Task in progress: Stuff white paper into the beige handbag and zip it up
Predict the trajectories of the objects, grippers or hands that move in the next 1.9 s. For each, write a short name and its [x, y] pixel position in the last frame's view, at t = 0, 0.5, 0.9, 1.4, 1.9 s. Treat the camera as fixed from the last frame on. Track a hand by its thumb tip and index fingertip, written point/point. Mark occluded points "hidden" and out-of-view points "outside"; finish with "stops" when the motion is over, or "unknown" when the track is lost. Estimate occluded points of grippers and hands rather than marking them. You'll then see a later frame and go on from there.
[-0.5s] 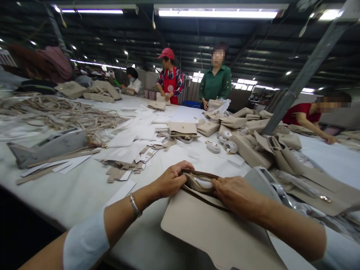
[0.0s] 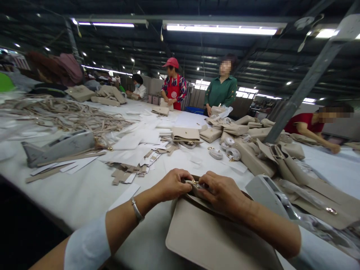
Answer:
left hand: [190, 187]/[194, 185] [190, 185]/[192, 185] [190, 187]/[200, 179] [191, 190]/[195, 186] [193, 190]/[197, 187]
right hand: [201, 190]/[202, 188] [210, 187]/[203, 188] [203, 175]/[199, 176] [203, 184]/[199, 182] [202, 187]/[207, 187]

